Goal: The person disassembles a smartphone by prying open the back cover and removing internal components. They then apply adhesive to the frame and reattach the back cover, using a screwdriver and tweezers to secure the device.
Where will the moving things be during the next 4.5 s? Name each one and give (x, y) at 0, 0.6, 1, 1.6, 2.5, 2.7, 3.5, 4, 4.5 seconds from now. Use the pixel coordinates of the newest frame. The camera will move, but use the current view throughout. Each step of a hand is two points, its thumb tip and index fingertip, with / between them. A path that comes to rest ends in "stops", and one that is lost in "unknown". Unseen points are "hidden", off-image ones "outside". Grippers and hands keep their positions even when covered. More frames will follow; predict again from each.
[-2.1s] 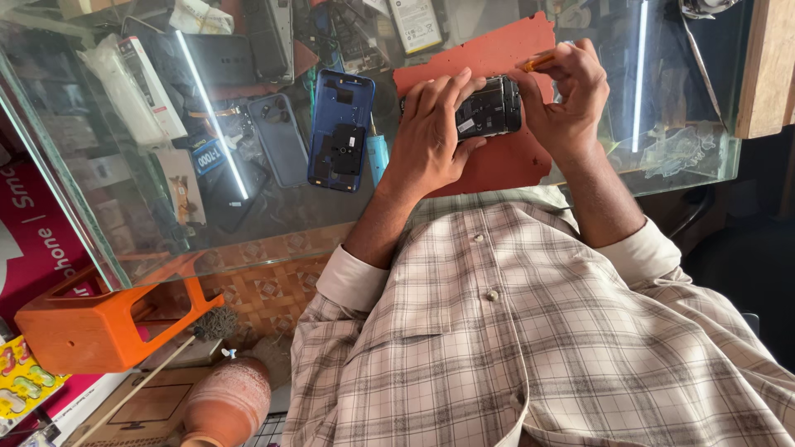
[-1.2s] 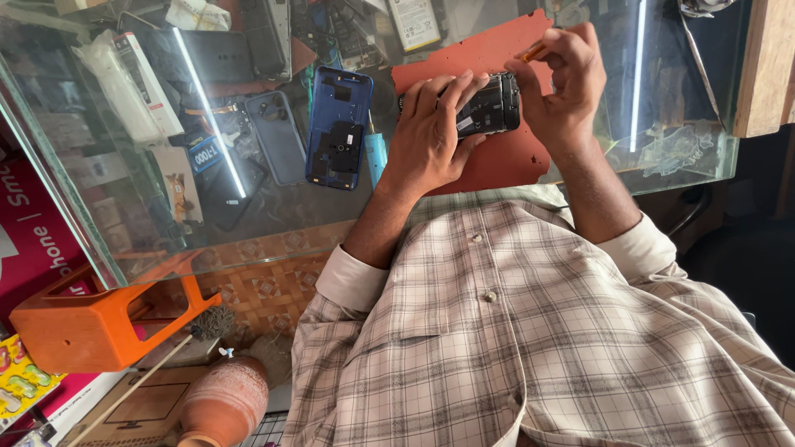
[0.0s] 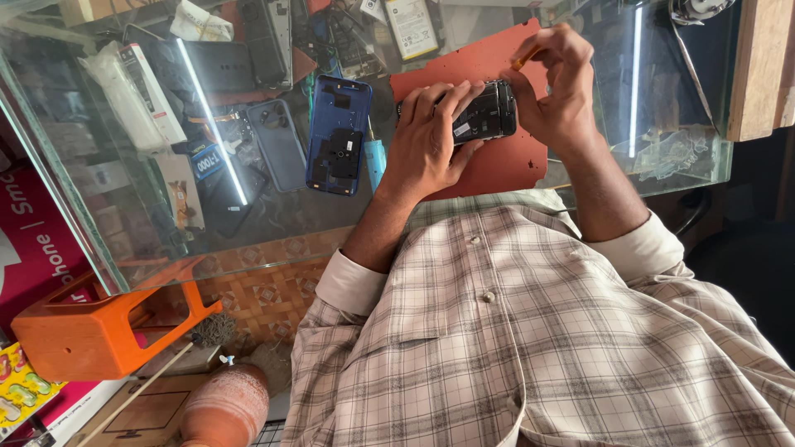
orange precision screwdriver: (525, 58) (522, 61) (531, 58) (521, 83) (538, 83) (538, 82) (567, 80) (575, 76) (570, 84)
left hand: (482, 140)/(467, 86) (481, 140)/(496, 107) (482, 140)/(499, 107) (473, 123)/(464, 117) (443, 134)/(434, 127) (461, 146)/(455, 132) (395, 124)/(391, 122) (410, 133)/(402, 110) (501, 138)/(495, 93)
right hand: (506, 67)/(542, 27) (502, 75)/(542, 41) (509, 69)/(556, 35) (506, 99)/(565, 52) (521, 103)/(581, 53) (519, 102)/(579, 55) (546, 95)/(612, 58) (557, 89)/(620, 55) (551, 101)/(615, 63)

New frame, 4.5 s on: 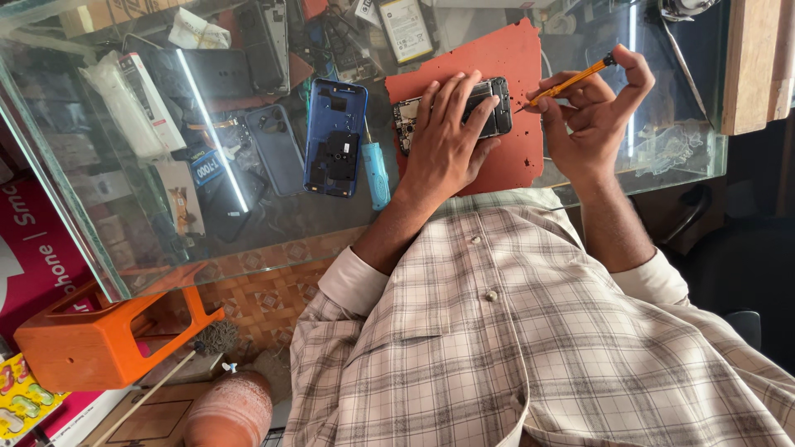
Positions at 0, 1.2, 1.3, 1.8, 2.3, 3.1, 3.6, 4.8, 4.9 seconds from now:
orange precision screwdriver: (566, 84) (500, 95) (497, 95) (493, 98) (531, 106) (510, 97) (497, 99) (521, 88) (516, 85)
left hand: (499, 139)/(492, 94) (482, 125)/(473, 92) (482, 125)/(471, 92) (491, 130)/(469, 88) (497, 133)/(460, 83) (486, 134)/(472, 90) (489, 130)/(474, 91) (498, 134)/(476, 108) (498, 134)/(476, 109)
right hand: (548, 101)/(611, 63) (495, 103)/(512, 93) (491, 104)/(510, 93) (491, 104)/(508, 95) (507, 129)/(515, 108) (500, 123)/(510, 102) (491, 126)/(511, 108) (499, 107)/(516, 99) (500, 107)/(517, 98)

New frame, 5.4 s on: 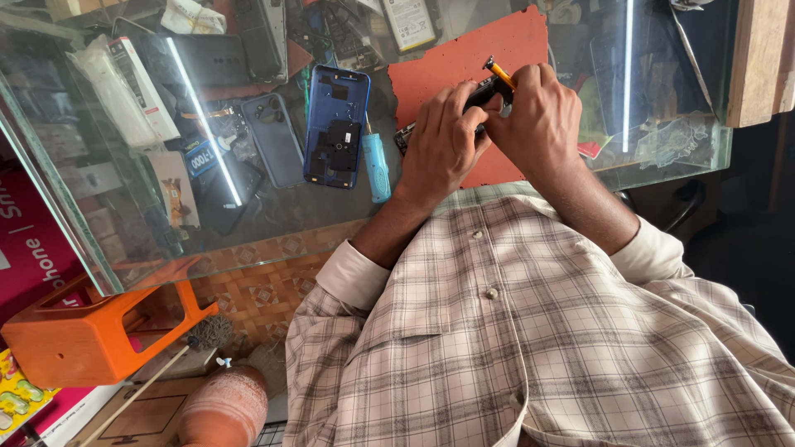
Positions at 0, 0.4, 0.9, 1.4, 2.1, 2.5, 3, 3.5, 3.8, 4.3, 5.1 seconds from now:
opened smartphone chassis: (456, 117) (456, 116) (455, 117) (450, 121) (453, 114) (455, 109) (455, 117) (453, 96) (438, 104) (463, 113) (463, 114)
orange precision screwdriver: (503, 77) (497, 82) (574, 48) (610, 42) (566, 69) stops
small black speaker module: (521, 85) (536, 83) (554, 80) (583, 55) stops
left hand: (490, 118)/(478, 110) (490, 127)/(476, 102) (504, 133)/(474, 83) (438, 176)/(392, 105) (439, 155)/(406, 89) (429, 139)/(392, 75) (420, 136)/(381, 104) (403, 132)/(439, 70) (390, 95)/(462, 76) (425, 107)/(470, 107) (433, 105)/(482, 107)
right hand: (491, 102)/(521, 90) (494, 105)/(519, 96) (558, 67)/(553, 59) (590, 50)/(597, 48) (555, 75)/(565, 56) (474, 146)/(478, 58) (480, 154)/(471, 73) (461, 156)/(483, 82) (486, 123)/(500, 95) (464, 103)/(486, 76) (463, 99)/(483, 57)

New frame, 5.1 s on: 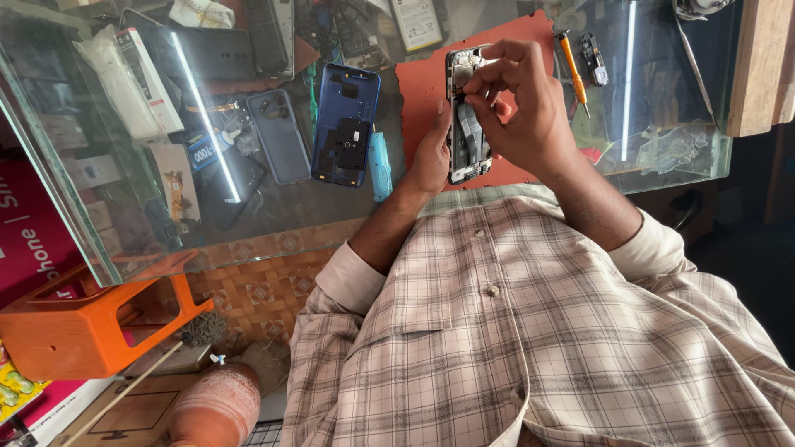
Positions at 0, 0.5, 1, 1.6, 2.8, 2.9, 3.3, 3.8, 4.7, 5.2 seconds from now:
opened smartphone chassis: (470, 114) (472, 115) (473, 112) (426, 89) (417, 89) (422, 90) (436, 86) (457, 71) (552, 29) (535, 55)
white-backed display panel with flex cable: hidden hidden hidden hidden hidden hidden hidden (419, 99) (425, 99) (330, 122)
left hand: (440, 104)/(488, 107) (444, 103)/(491, 111) (442, 104)/(487, 103) (379, 90)/(441, 54) (371, 97)/(430, 55) (368, 101)/(430, 55) (426, 109)/(437, 48) (434, 114)/(441, 73) (424, 104)/(420, 61) (318, 115)/(308, 101)
right hand: (471, 98)/(494, 56) (476, 93)/(483, 56) (480, 95)/(480, 60) (477, 151)/(496, 115) (444, 184)/(471, 114) (450, 165)/(472, 103) (472, 150)/(494, 88) (508, 120)/(498, 81) (579, 80)/(561, 60) (594, 96)/(525, 98)

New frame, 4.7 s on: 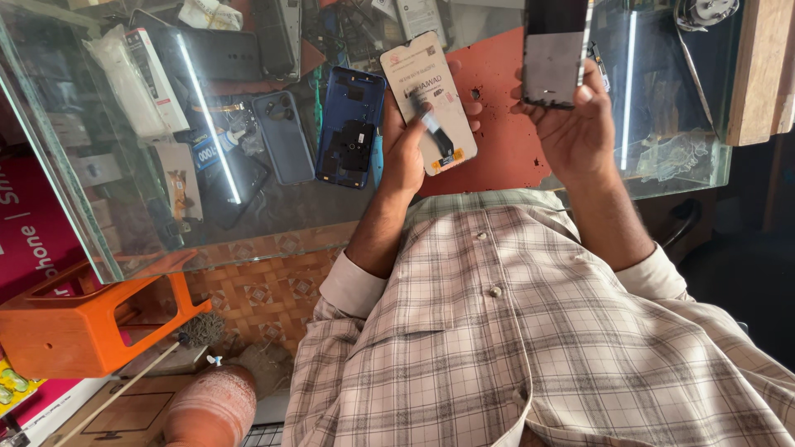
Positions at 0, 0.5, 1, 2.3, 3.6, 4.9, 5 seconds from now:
opened smartphone chassis: (554, 37) (537, 62) (489, 97) (447, 117) stops
white-backed display panel with flex cable: (429, 103) (335, 125) (326, 133) stops
grimy squeeze bottle with nozzle: hidden hidden hidden hidden (517, 81) (527, 98) (528, 102)
left hand: (427, 108)/(424, 66) (322, 118)/(313, 104) (412, 129)/(407, 67) (445, 80)/(436, 79) stops
right hand: (581, 87)/(562, 67) (595, 103)/(527, 103) (557, 128)/(486, 131) unknown

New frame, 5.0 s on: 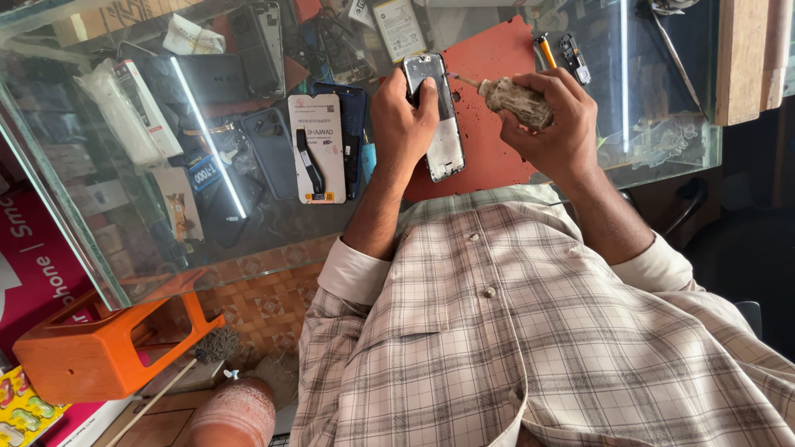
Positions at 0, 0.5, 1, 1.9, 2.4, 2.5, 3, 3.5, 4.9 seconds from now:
opened smartphone chassis: (435, 117) (430, 111) (426, 94) stops
grimy squeeze bottle with nozzle: (517, 101) (531, 155) (520, 183) (536, 168) (538, 168) (541, 165) (543, 160) (542, 161) (637, 26)
left hand: (430, 80)/(422, 86) (422, 74)/(418, 62) (415, 72)/(406, 42) (416, 72)/(408, 43) (418, 72)/(409, 43) (418, 73)/(409, 43) (418, 73)/(409, 43) (417, 73)/(409, 43) (416, 73)/(401, 44)
right hand: (507, 112)/(521, 80) (521, 164)/(534, 135) (512, 195)/(520, 161) (525, 178)/(538, 149) (528, 178)/(542, 148) (528, 175)/(543, 146) (529, 168)/(546, 140) (531, 167)/(547, 139) (542, 124)/(545, 108)

